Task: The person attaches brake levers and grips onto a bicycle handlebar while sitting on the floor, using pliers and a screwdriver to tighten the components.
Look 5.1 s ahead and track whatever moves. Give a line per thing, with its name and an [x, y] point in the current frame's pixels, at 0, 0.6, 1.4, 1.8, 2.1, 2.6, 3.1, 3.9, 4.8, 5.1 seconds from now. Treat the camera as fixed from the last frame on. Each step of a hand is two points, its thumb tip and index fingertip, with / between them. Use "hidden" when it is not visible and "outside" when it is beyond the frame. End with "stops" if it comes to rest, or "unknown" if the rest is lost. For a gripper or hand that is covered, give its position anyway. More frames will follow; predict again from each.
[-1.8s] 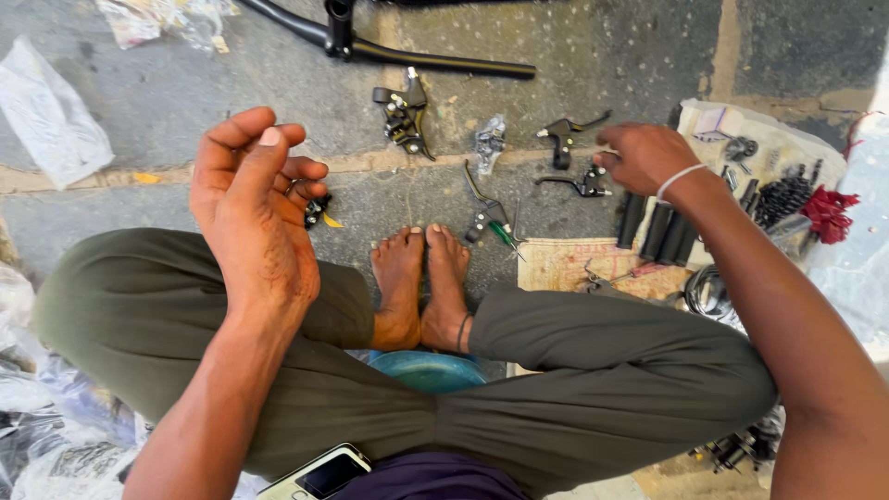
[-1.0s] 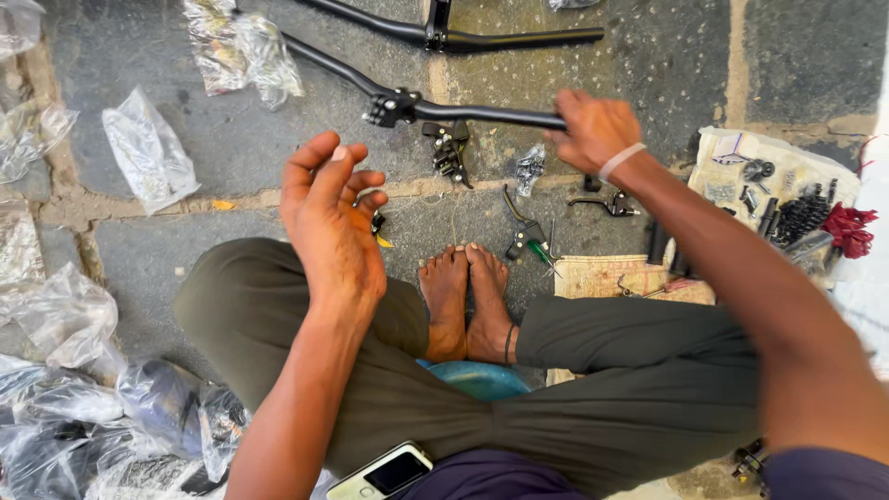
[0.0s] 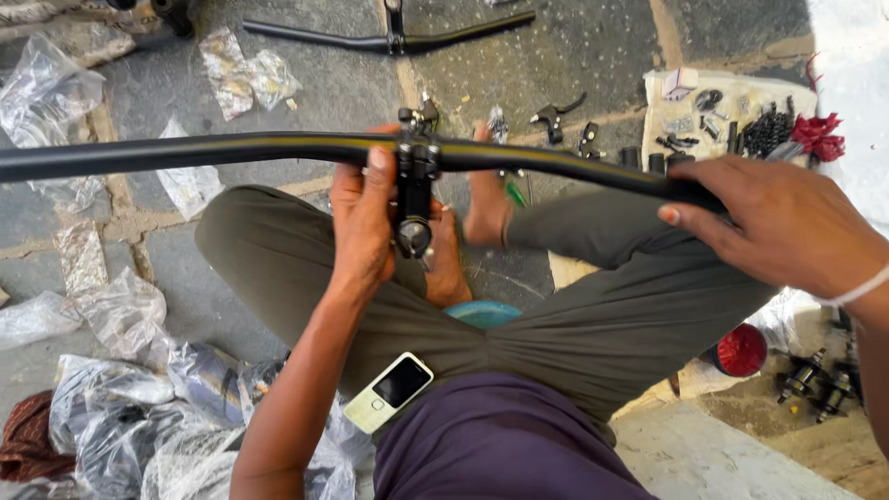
black handlebar with stem: [417, 153] [380, 158] [347, 148] [312, 162] [349, 160] [339, 172] [412, 187] [409, 194] stops
black brake lever: [588, 140] [588, 140] [588, 140] [588, 140] [588, 140] [588, 140] [588, 140] [644, 148] [586, 160] [421, 168]
pale keypad mobile phone: [388, 392] [388, 392] [362, 387] [347, 393] [369, 362] stops
left hand: [378, 152]/[395, 132] [329, 149]/[361, 142] [304, 155]/[327, 142] [273, 170]/[301, 160] [314, 162]/[341, 154] [304, 178]/[334, 171] [383, 193]/[395, 190] [377, 236]/[387, 247] [569, 201]/[568, 189] [398, 180]/[422, 207]
right hand: [662, 217]/[685, 177] [617, 201]/[621, 161] [384, 372]/[381, 338] [367, 374]/[358, 354] [392, 342]/[383, 320] [541, 254]/[544, 250] [593, 145]/[611, 146] [646, 163]/[645, 146] [626, 160]/[595, 155] [527, 177]/[524, 157]

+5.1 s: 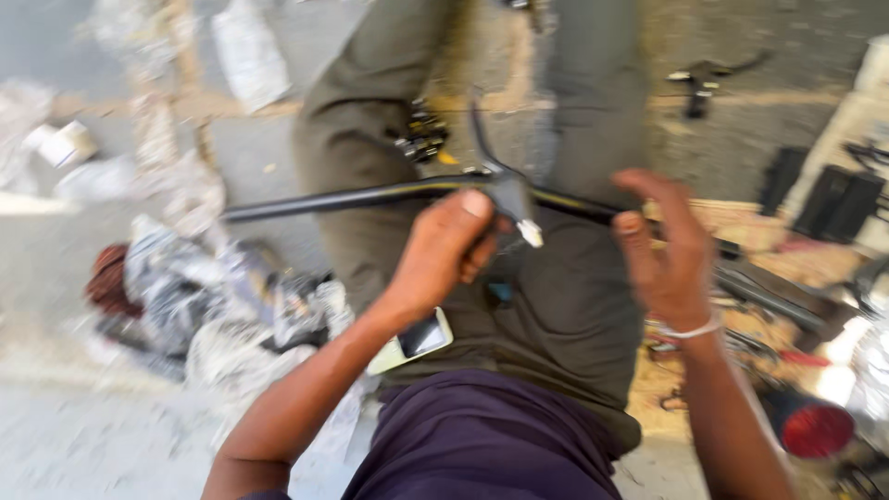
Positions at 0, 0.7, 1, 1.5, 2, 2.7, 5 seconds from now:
black handlebar with stem: [479, 186] [496, 184] [493, 191] [502, 186] [480, 192] [441, 99] hidden
black brake lever: [506, 187] [227, 177] [218, 177] [250, 183] [217, 186] hidden hidden
left hand: [474, 199]/[495, 227] [192, 192]/[242, 205] [190, 194]/[236, 206] [218, 192]/[251, 217] [187, 201]/[230, 219] outside unknown
right hand: [631, 226]/[635, 195] [635, 238]/[676, 238] [627, 239]/[672, 247] [642, 231]/[685, 235] [618, 230]/[659, 230] [463, 153]/[477, 152] [820, 336]/[820, 345]

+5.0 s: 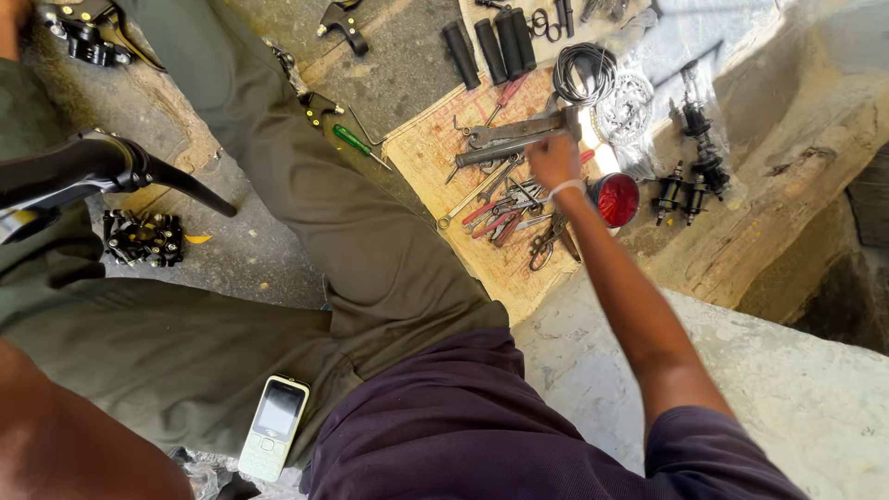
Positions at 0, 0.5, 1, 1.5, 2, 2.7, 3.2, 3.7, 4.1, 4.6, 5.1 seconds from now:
black handlebar with stem: hidden hidden [1, 212] outside outside outside outside [34, 222] [27, 225] [63, 201] [89, 43]
red-handled pliers: [492, 214] [492, 214] [531, 194] hidden hidden hidden outside outside outside [416, 140] [477, 253]
right hand: [525, 149]/[533, 154] [505, 225]/[510, 232] [557, 203]/[531, 200] unknown

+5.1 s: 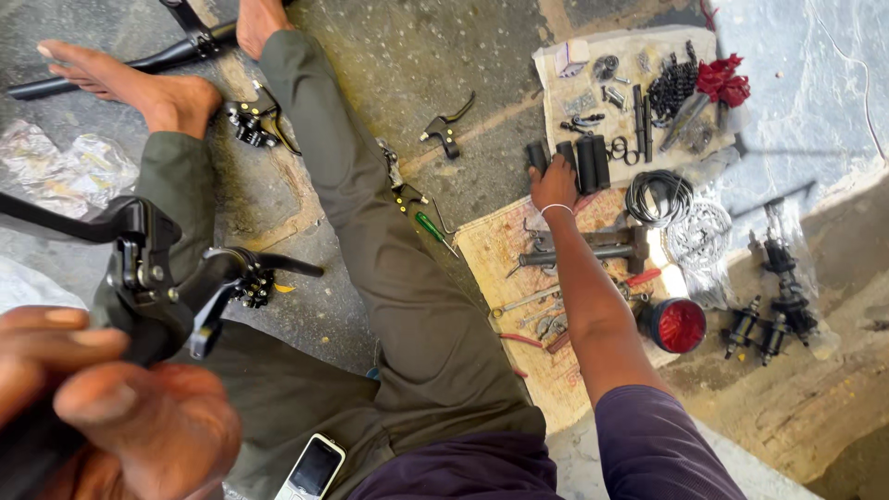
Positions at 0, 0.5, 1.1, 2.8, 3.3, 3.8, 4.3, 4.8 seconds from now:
black handlebar with stem: [233, 269] [181, 425] [118, 471] outside [11, 481] [114, 477] [225, 451] [154, 422]
black brake lever: [136, 243] [157, 301] [150, 353] outside outside [76, 320] [5, 293] outside
black rubber handlebar grip: [538, 160] [546, 238] [380, 454] [173, 395] [210, 365] [237, 338] [96, 302] outside
left hand: [156, 292]/[154, 286] [377, 301]/[323, 308] [358, 379]/[294, 377] [226, 400]/[111, 415] [240, 361]/[142, 381] [256, 326]/[182, 317] [204, 274]/[150, 264] [142, 337]/[81, 368]
right hand: [532, 169]/[551, 163] [526, 273]/[507, 215] outside/[308, 406] unknown

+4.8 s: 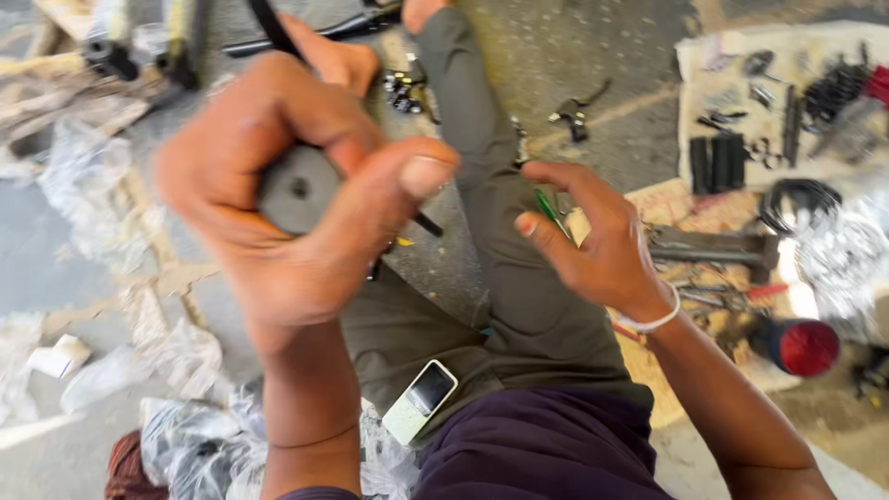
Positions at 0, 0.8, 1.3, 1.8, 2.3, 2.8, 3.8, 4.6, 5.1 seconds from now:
black handlebar with stem: [389, 229] [377, 133] [427, 275] [359, 293] [290, 310] [247, 301] [251, 192] [456, 196] [416, 225]
black brake lever: [278, 35] [396, 60] [393, 67] [389, 75] [386, 84] [310, 91] outside [295, 187] [284, 227]
red-handled pliers: [590, 342] [590, 342] [590, 342] [590, 342] [704, 118] [519, 242] hidden hidden [576, 299]
black rubber handlebar grip: [300, 189] [437, 250] [417, 239] [398, 228] [379, 217] [354, 226] outside [249, 249] [232, 281]
left hand: [403, 153]/[345, 175] [519, 182]/[455, 190] [408, 250]/[362, 249] unknown
right hand: [529, 223]/[537, 176] [365, 188]/[374, 140] [660, 244]/[664, 238] [593, 355]/[594, 339] [693, 233]/[688, 160] [545, 285]/[416, 168] [480, 248]/[486, 216] [438, 224]/[454, 238] [406, 247]/[417, 264]

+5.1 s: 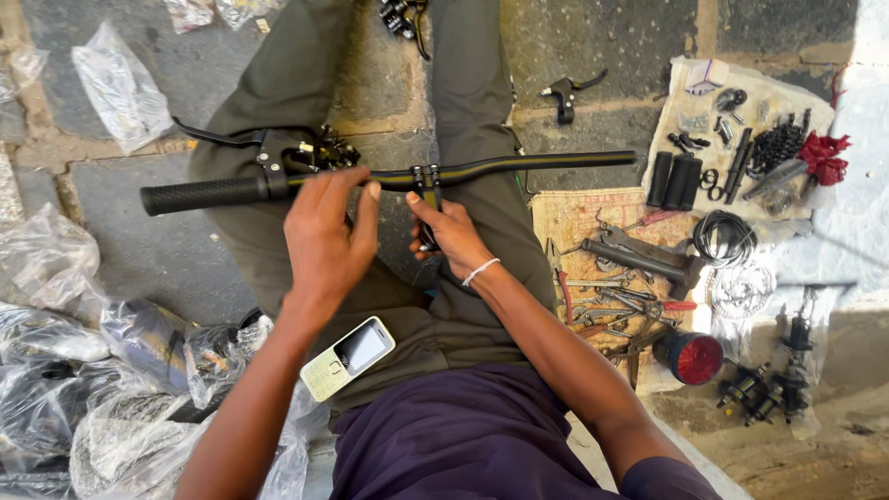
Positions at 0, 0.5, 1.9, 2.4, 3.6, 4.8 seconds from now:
black handlebar with stem: [425, 178] [417, 196] [458, 179] [413, 199] [405, 200] [379, 200]
black brake lever: [275, 146] [257, 180] [342, 206] [276, 246] [282, 249] [258, 247]
black brake lever: [565, 94] [565, 94] [570, 185] [591, 183] [574, 183] [551, 188]
red-handled pliers: [561, 285] [561, 285] [561, 285] [681, 235] [631, 227] [599, 240]
black rubber handlebar grip: [201, 196] [187, 236] [335, 236] [255, 262] hidden hidden
left hand: [380, 197]/[370, 183] [410, 215]/[392, 188] [621, 175]/[635, 149] [623, 170]/[631, 150] [609, 158]/[604, 141] [594, 161]/[591, 142]
right hand: [411, 199]/[416, 219] [637, 127]/[631, 142] [559, 305]/[566, 302] [641, 281]/[651, 272] [606, 253]/[611, 237] [581, 262]/[588, 246]

